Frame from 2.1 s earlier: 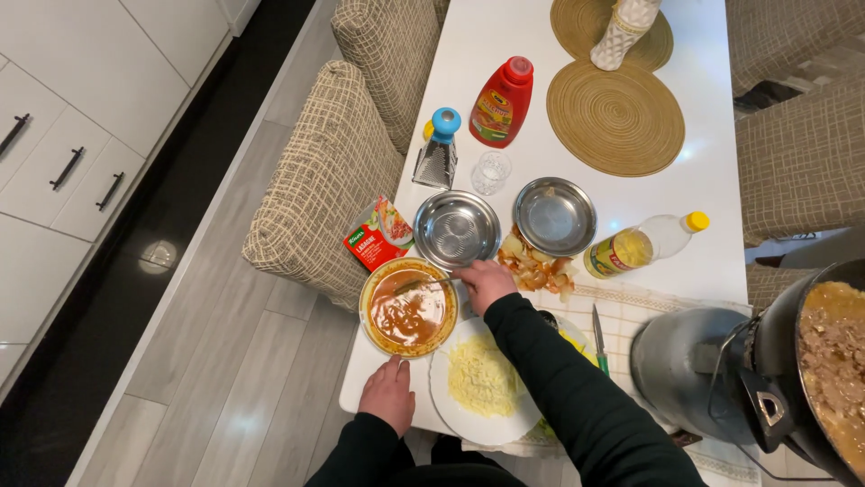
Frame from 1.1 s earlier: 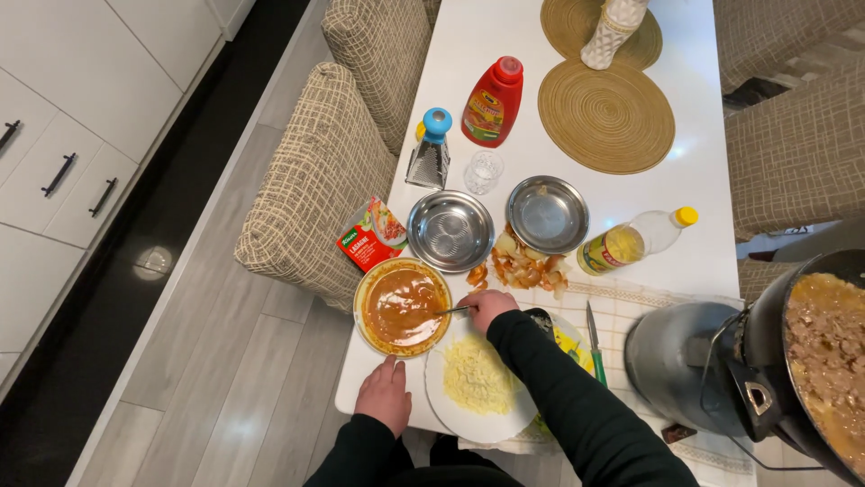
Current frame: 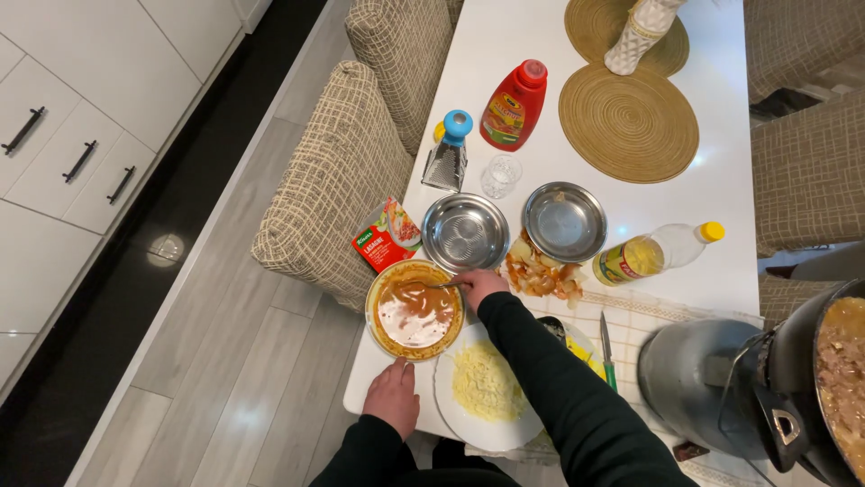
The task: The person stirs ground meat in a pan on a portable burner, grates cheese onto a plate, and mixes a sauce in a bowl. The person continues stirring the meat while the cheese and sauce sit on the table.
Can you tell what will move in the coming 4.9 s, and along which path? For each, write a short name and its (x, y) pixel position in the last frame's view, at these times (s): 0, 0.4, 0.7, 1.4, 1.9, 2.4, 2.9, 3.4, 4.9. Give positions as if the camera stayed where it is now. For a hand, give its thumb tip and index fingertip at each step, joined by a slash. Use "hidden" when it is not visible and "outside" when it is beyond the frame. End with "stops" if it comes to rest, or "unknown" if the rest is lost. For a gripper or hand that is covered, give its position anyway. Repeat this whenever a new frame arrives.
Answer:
metal spoon: (438, 285) (447, 315) (451, 318) (439, 280) (448, 312) (440, 302) (446, 288) (455, 319) (451, 317)
right hand: (463, 285)/(451, 280) (476, 307)/(461, 309) (474, 313)/(464, 313) (465, 280)/(452, 273) (476, 305)/(462, 306) (477, 299)/(462, 296) (481, 291)/(469, 283) (483, 314)/(471, 314) (477, 312)/(463, 314)

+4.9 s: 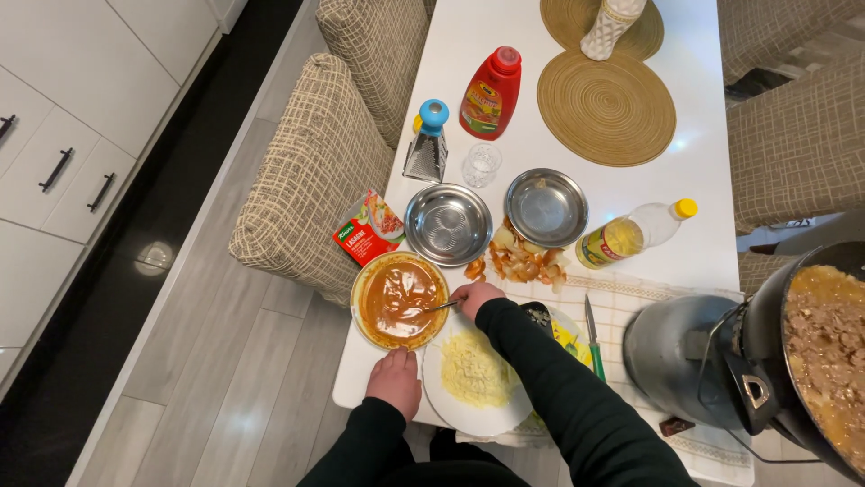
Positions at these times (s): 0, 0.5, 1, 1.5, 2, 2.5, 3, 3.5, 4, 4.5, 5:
metal spoon: (438, 307) (418, 276) (421, 281) (439, 302) (445, 307) (453, 312) stops
black plastic spatula: (539, 318) (539, 318) (539, 318) (539, 318) (539, 318) (539, 318) (539, 318) (539, 318) (539, 318) (577, 381) (522, 346)
left hand: (415, 379)/(411, 351) (417, 381)/(411, 351) (418, 379)/(413, 351) (419, 379)/(416, 351) (428, 376)/(423, 345) (438, 375)/(440, 338) (522, 384)/(536, 346) (769, 456)/(796, 415) (741, 420)/(767, 390) (735, 397)/(756, 369) (749, 411)/(768, 378)
right hand: (463, 300)/(450, 303) (453, 276)/(443, 270) (445, 278)/(434, 275) (460, 299)/(457, 300) (466, 308)/(463, 304) (509, 333)/(508, 331) (562, 383)/(559, 356) outside outside (651, 430)/(655, 430) (556, 382)/(563, 371)

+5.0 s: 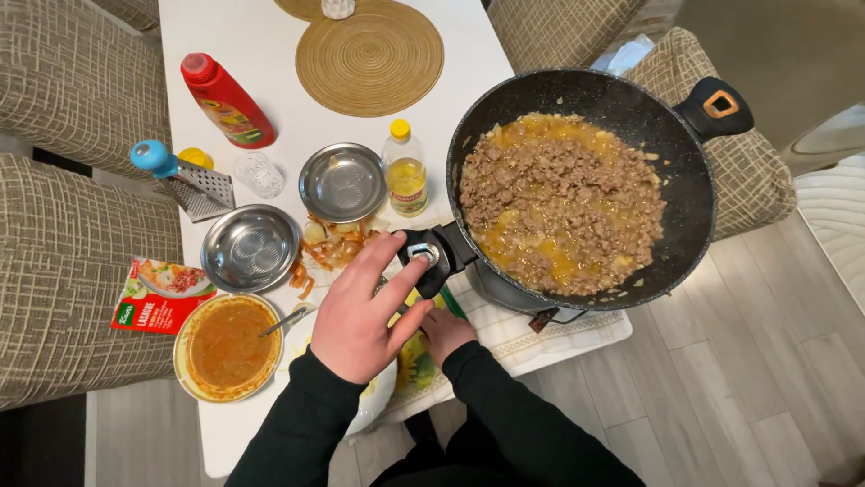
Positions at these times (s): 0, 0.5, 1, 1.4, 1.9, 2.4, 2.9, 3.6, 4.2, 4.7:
black plastic spatula: (406, 313) (417, 318) (439, 318) (485, 328) (552, 203) (554, 170) (596, 182) (616, 260) (587, 194) (580, 172)
left hand: (431, 298)/(428, 259) (422, 297)/(419, 255) (421, 290)/(422, 253) (422, 291)/(417, 255) (429, 297)/(425, 260) (432, 287)/(425, 257) (435, 281)/(426, 254) (438, 281)/(422, 256) (431, 284)/(419, 250) (431, 285)/(423, 252)
right hand: (417, 334)/(421, 320) (432, 337)/(434, 315) (479, 357)/(478, 335) (565, 377)/(550, 350) (650, 247)/(627, 215) (630, 211)/(598, 201) (783, 276)/(656, 172) (665, 290)/(647, 272) (639, 201)/(625, 189) (639, 173)/(624, 159)

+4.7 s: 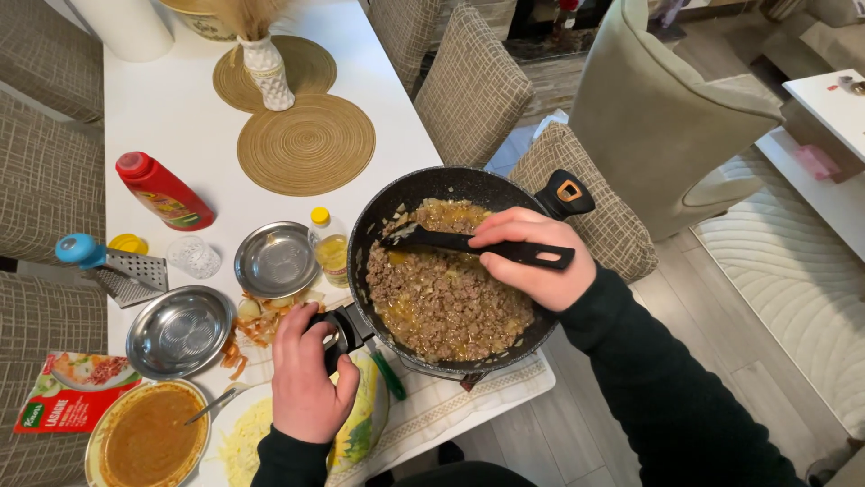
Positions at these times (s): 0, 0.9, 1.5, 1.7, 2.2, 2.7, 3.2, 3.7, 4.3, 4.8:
black plastic spatula: (476, 245) (508, 257) (530, 288) (509, 319) (536, 312) (543, 280) (561, 293) (554, 309) (551, 313) (539, 324)
right hand: (484, 258)/(472, 247) (506, 263)/(502, 258) (529, 296)/(522, 285) (511, 330)/(502, 317) (531, 320)/(527, 306) (538, 287)/(535, 274) (563, 298)/(557, 292) (562, 305)/(553, 303) (563, 304)/(548, 300) (547, 314)/(530, 312)

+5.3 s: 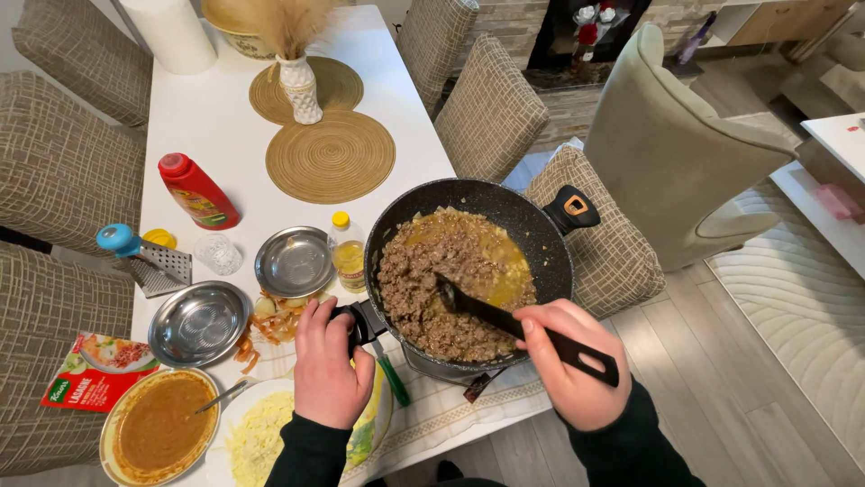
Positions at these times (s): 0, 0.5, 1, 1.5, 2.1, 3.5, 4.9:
black plastic spatula: (522, 329) (499, 341) (536, 314) (525, 315) (548, 331) (544, 272) (526, 235)
right hand: (531, 320)/(516, 321) (510, 332)/(493, 334) (550, 303)/(530, 303) (533, 306)/(519, 305) (552, 349)/(538, 335) (546, 277)/(540, 265) (539, 238)/(528, 229)

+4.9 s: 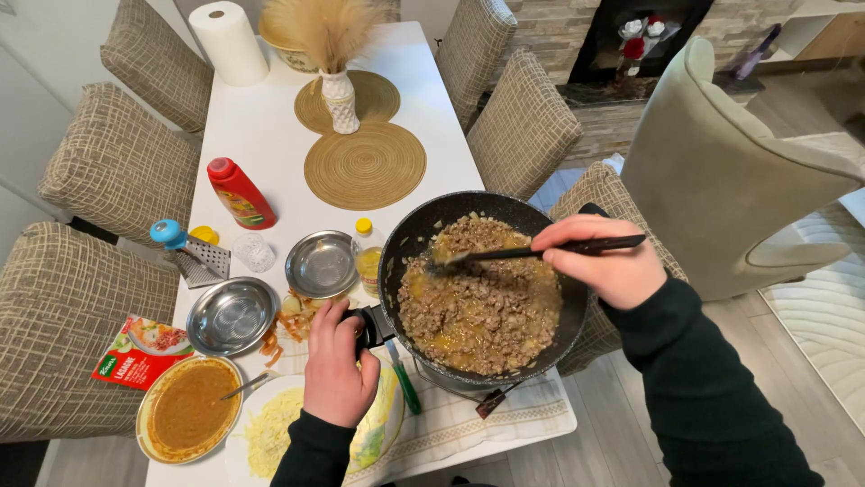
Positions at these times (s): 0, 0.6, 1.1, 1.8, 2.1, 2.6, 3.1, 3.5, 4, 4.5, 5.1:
black plastic spatula: (534, 252) (542, 272) (556, 237) (583, 281) (546, 309) (580, 314) (498, 339) (498, 344) (485, 368) (518, 325) (505, 309)
right hand: (547, 255)/(536, 246) (554, 275)/(544, 270) (564, 237)/(556, 235) (584, 283)/(579, 277) (550, 312)/(545, 304) (584, 316)/(581, 312) (501, 345)/(497, 330) (503, 354)/(499, 338) (493, 371)/(481, 358) (523, 330)/(513, 316) (508, 319)/(504, 301)

